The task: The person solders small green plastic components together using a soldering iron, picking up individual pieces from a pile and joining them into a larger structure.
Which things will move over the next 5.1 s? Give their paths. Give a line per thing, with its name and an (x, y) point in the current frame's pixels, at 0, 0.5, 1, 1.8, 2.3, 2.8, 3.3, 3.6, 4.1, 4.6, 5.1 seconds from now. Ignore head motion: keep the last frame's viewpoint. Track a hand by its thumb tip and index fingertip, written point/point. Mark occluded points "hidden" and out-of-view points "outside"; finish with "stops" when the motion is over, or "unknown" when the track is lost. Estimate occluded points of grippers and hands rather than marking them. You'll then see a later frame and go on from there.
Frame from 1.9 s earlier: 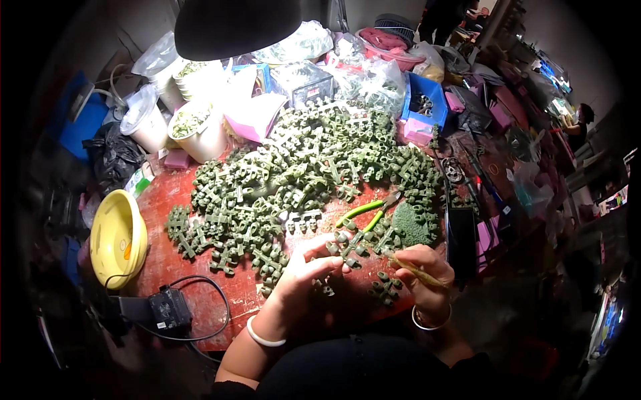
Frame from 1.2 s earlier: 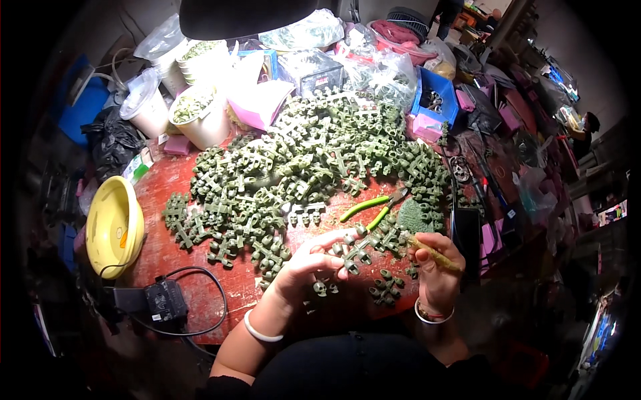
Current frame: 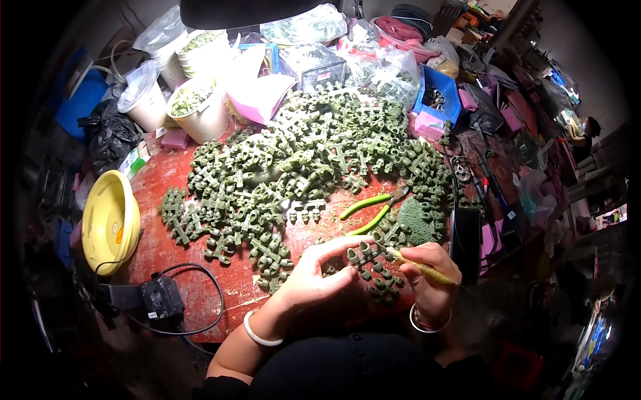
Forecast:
green molded plastic cluster: (369, 259) (365, 254) (123, 202) (117, 225) (115, 231) stops
green molded plastic cluster: (392, 231) (392, 231) (392, 231) (392, 231) (392, 231) (392, 231) (386, 231) (364, 262) (372, 274) stops
yellow-handled craft knife: (425, 269) (447, 258) (461, 273) (458, 280) (474, 291) (423, 246) (444, 260) (427, 263) (420, 267) (435, 292) (429, 294)
left hand: (351, 272)/(368, 238) (349, 266)/(365, 233) (88, 231)/(101, 217) (179, 224)/(215, 234) (469, 396)/outside (387, 270)/(398, 255) (383, 244)/(384, 230) (370, 269)/(370, 257) (358, 275)/(379, 249) (358, 279)/(374, 241) (362, 277)/(375, 243)
right hand: (397, 270)/(403, 253) (421, 255)/(427, 241) (448, 264)/(443, 259) (459, 272)/(445, 262) (464, 271)/(451, 262) (412, 245)/(416, 240) (428, 251)/(434, 239) (408, 262)/(412, 244) (394, 265)/(394, 246) (417, 288)/(415, 259) (399, 285)/(407, 268)

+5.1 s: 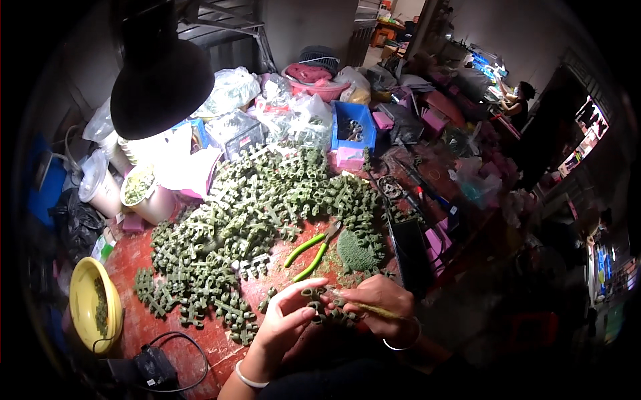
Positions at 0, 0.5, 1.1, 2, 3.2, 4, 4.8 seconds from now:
green molded plastic cluster: (319, 304) (313, 300) (326, 305) (328, 299) (321, 318) (306, 313) (306, 296)
yellow-handled craft knife: (376, 310) (374, 311) (381, 303) (429, 227) (419, 259) (401, 259) (413, 274)
black soldering iron: (412, 202) (412, 202) (412, 202) (416, 212) (388, 259) (379, 264) (388, 286)
left hand: (312, 310)/(320, 278) (310, 305)/(324, 275) (324, 314)/(332, 281) (305, 309)/(315, 272) (336, 328)/(339, 323) (309, 319)/(307, 311) (333, 301)/(329, 293)
right hand: (347, 309)/(346, 293) (348, 313)/(346, 295) (353, 308)/(351, 294) (406, 220)/(405, 213) (401, 270)/(409, 257) (387, 275)/(398, 269) (393, 296)/(400, 277)

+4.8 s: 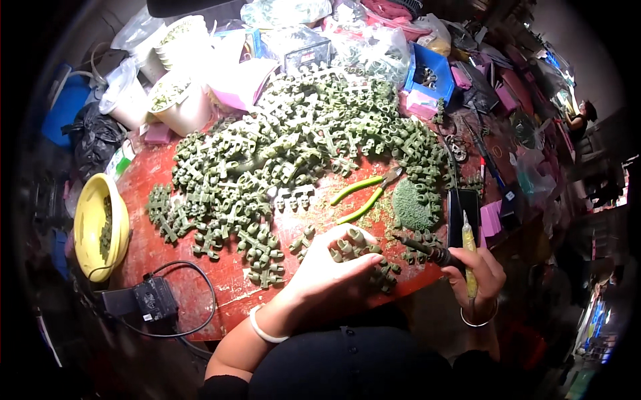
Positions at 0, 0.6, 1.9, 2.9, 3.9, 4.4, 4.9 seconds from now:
black soldering iron: (437, 254) (424, 256) (421, 257) (421, 257) (422, 257) (449, 237) (451, 230)
right hand: (441, 267)/(456, 249) (435, 269)/(446, 251) (433, 270)/(444, 252) (433, 271)/(444, 251) (435, 271)/(446, 252) (454, 251)/(464, 237) (454, 245)/(466, 234)

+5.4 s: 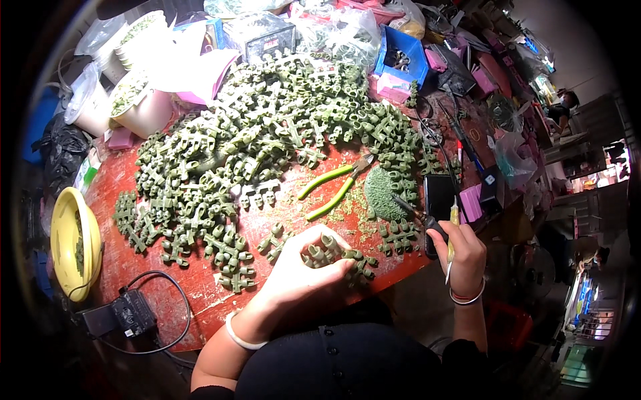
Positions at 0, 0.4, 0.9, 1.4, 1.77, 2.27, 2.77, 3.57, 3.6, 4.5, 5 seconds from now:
green molded plastic cluster: (322, 252) (325, 252) (326, 255) (325, 255) (325, 255) (326, 255) (322, 257) (300, 252) (299, 251) (308, 253) (322, 254)
yellow-handled craft knife: (453, 230) (464, 243) (440, 253) (437, 254) (437, 254) (440, 253) (434, 254) (435, 226) (435, 226) (444, 216) (451, 249)
black soldering iron: (428, 221) (434, 230) (406, 256) (403, 257) (403, 256) (405, 256) (399, 257) (411, 222) (411, 221) (417, 222) (418, 250)
left hand: (351, 267)/(344, 252) (351, 264)/(346, 252) (352, 266)/(345, 254) (353, 267)/(343, 256) (353, 267)/(346, 255) (354, 266)/(346, 255) (346, 272)/(342, 257) (319, 259)/(312, 242) (318, 258)/(312, 242) (328, 264)/(323, 249) (348, 263)/(342, 251)
right hand: (434, 234)/(444, 223) (436, 244)/(450, 228) (412, 269)/(424, 248) (410, 269)/(421, 250) (410, 270)/(422, 249) (411, 268)/(423, 248) (407, 269)/(419, 250) (415, 237)/(427, 224) (414, 237)/(427, 227) (419, 235)/(432, 227) (423, 264)/(436, 244)

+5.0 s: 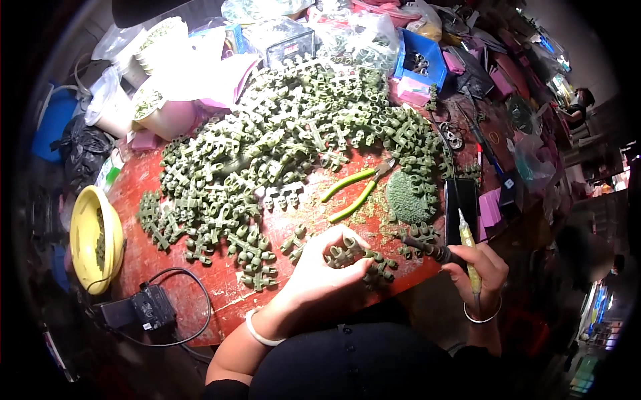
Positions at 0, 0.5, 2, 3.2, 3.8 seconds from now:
green molded plastic cluster: (345, 254) (345, 253) (341, 255) (314, 246) (312, 246)
yellow-handled craft knife: (470, 252) (459, 252) (452, 252) (467, 231) (461, 231)
black soldering iron: (438, 252) (424, 252) (418, 256) (442, 225) (437, 225)
left hand: (369, 263)/(363, 252) (372, 263)/(366, 248) (368, 267)/(361, 249) (330, 249)/(322, 234) (330, 249)/(322, 233)
right hand: (442, 266)/(456, 246) (430, 268)/(444, 248) (425, 270)/(437, 249) (443, 241)/(459, 232) (439, 241)/(455, 235)

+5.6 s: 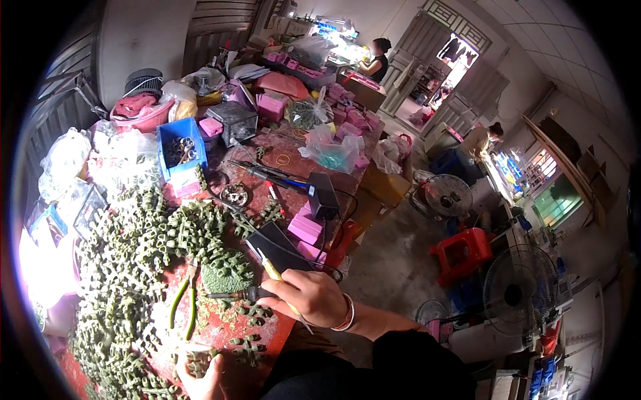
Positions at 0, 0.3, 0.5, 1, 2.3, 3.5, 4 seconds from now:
green molded plastic cluster: (199, 362) (200, 362) (200, 362) (201, 362) (205, 353) (210, 340) (205, 343)
black soldering iron: (250, 294) (250, 294) (250, 294) (251, 293) (264, 299) stops
left hand: (213, 356)/(198, 349) (213, 357)/(200, 350) (213, 357)/(200, 350) (217, 356)/(202, 349) (222, 348)/(215, 341) (200, 342)/(203, 321) (192, 339)/(196, 321)

